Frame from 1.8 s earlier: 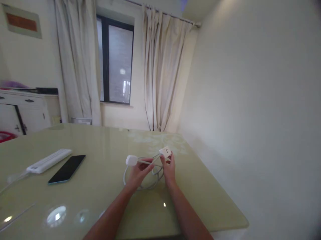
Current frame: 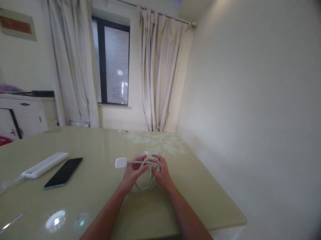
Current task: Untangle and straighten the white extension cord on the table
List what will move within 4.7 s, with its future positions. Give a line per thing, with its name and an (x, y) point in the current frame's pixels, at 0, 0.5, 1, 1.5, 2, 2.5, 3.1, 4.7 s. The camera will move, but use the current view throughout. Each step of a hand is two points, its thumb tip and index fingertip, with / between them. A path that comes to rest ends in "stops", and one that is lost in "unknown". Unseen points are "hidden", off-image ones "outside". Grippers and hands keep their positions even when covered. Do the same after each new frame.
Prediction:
white extension cord with socket and plug: (145, 163) (145, 166) (142, 168) (140, 167) (136, 168) (137, 168) (138, 169) (141, 180)
left hand: (148, 165)/(146, 157) (149, 169)/(151, 159) (143, 161)/(144, 159) (132, 155)/(132, 154) (128, 151)/(127, 152) (127, 151)/(128, 150) (133, 154)/(136, 155) (132, 153)/(133, 157)
right hand: (152, 167)/(148, 160) (153, 168)/(147, 162) (150, 164)/(149, 159) (147, 165)/(156, 151) (142, 168)/(140, 167) (143, 172)/(142, 171) (144, 171)/(144, 173) (145, 173)/(140, 176)

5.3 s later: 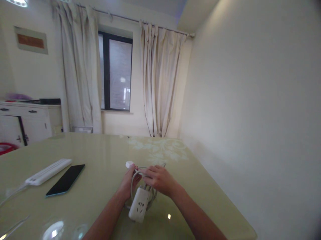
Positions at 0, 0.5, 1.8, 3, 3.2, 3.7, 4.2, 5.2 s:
white extension cord with socket and plug: (142, 191) (143, 173) (159, 176) (136, 155) (129, 150) (122, 151) (111, 156) (112, 156)
left hand: (137, 165)/(136, 169) (134, 163)/(134, 168) (138, 155)/(136, 160) (134, 149)/(136, 149) (127, 144)/(129, 147) (114, 145)/(119, 148) (113, 153)/(106, 148) (150, 170)/(153, 170)
right hand: (145, 180)/(142, 181) (147, 173)/(143, 173) (174, 166)/(169, 171) (149, 147)/(149, 145) (157, 157)/(156, 156) (159, 165)/(158, 165) (154, 167)/(155, 167) (151, 171)/(148, 171)

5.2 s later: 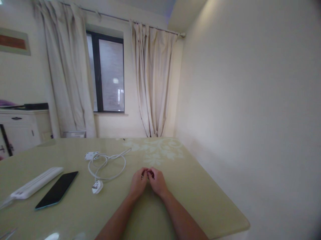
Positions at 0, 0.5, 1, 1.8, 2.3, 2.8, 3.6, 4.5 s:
white extension cord with socket and plug: (107, 161) (107, 161) (107, 161) (122, 167) (146, 168) (144, 169) (146, 170) (151, 170)
left hand: (147, 171)/(150, 171) (147, 171)/(150, 170) (144, 171)/(148, 168) (145, 175)/(148, 175) (142, 174)/(143, 171) (130, 171)/(128, 162) (135, 172)/(142, 165) (134, 169)/(138, 168)
right hand: (148, 173)/(145, 173) (148, 172)/(145, 172) (149, 173)/(146, 173) (158, 163)/(155, 164) (169, 160)/(167, 160) (168, 160)/(163, 167) (143, 179)/(144, 174) (155, 165)/(154, 166)

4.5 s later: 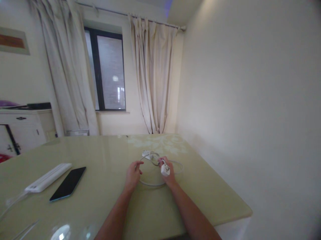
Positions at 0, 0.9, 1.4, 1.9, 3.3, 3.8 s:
left hand: (139, 164)/(142, 163) (150, 172)/(153, 165) (146, 164)/(150, 160) (146, 169)/(149, 157) (128, 156)/(133, 160) (137, 158)/(134, 158)
right hand: (160, 159)/(158, 161) (154, 160)/(151, 166) (155, 159)/(155, 160) (157, 161)/(155, 159) (173, 153)/(172, 157) (182, 154)/(181, 149)

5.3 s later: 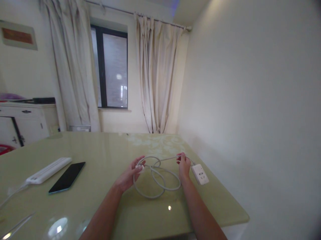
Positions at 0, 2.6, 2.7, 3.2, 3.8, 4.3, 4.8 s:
white extension cord with socket and plug: (157, 171) (151, 166) (152, 167) (152, 167) (152, 170) (154, 174) (154, 179)
left hand: (143, 167)/(144, 157) (136, 158)/(137, 163) (137, 159)/(138, 165) (141, 162)/(143, 155) (148, 168)/(151, 157) (152, 170)/(150, 157) (150, 169)/(146, 158)
right hand: (183, 151)/(178, 155) (173, 154)/(173, 153) (177, 152)/(175, 153) (167, 156)/(167, 155) (164, 158)/(163, 159) (163, 159)/(157, 168) (158, 163)/(152, 162)

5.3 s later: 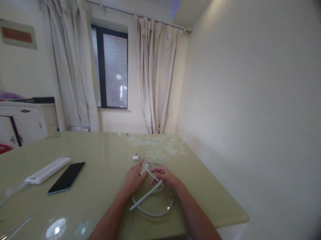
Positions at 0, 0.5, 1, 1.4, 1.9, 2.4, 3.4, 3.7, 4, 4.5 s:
white extension cord with socket and plug: (155, 182) (151, 183) (158, 169) (157, 171) (147, 155) (147, 152) (150, 159) (151, 155) (151, 152) (152, 142)
left hand: (146, 171)/(144, 160) (131, 169)/(133, 160) (126, 164)/(125, 160) (160, 183)/(158, 184) (136, 162)/(139, 162) (139, 143)/(141, 149) unknown
right hand: (154, 174)/(148, 173) (157, 174)/(156, 179) (180, 152)/(176, 163) (179, 155)/(174, 164) (145, 174)/(144, 170) (156, 148)/(155, 150) (157, 143)/(157, 143) (153, 147)/(154, 142) (155, 140)/(157, 140) (162, 129)/(162, 136)

